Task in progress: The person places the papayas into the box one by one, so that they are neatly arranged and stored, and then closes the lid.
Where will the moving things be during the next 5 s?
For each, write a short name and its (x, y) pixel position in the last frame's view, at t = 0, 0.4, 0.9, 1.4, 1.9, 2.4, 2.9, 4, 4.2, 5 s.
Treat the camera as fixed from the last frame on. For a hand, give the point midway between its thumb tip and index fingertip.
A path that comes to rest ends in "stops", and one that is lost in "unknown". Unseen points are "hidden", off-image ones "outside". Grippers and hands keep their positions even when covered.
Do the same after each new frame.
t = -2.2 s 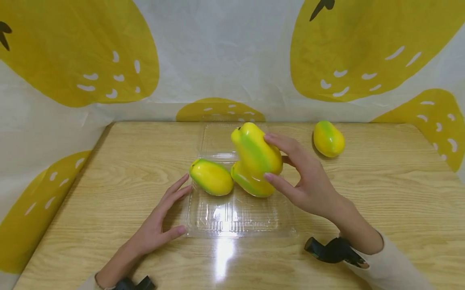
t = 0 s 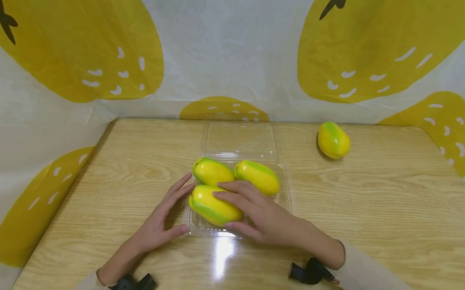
right hand: (224, 212) (223, 213) (222, 214) (223, 212) (224, 214) (225, 212) (225, 212) (230, 207) (234, 202) (275, 162)

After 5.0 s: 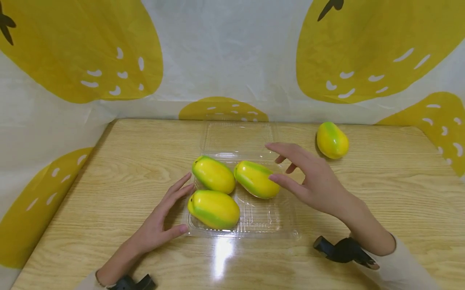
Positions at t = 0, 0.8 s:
right hand: (274, 163) (311, 139)

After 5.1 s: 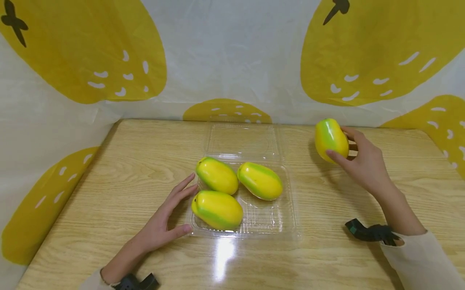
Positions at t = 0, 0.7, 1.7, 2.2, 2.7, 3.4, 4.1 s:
yellow-green papaya: hidden (325, 143) (308, 154) (294, 164) (278, 177) (266, 194) (260, 203)

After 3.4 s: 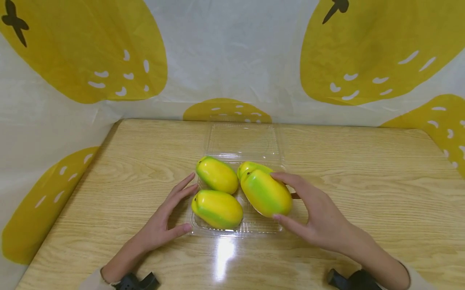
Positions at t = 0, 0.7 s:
yellow-green papaya: (266, 193) (259, 202)
right hand: (279, 198) (270, 204)

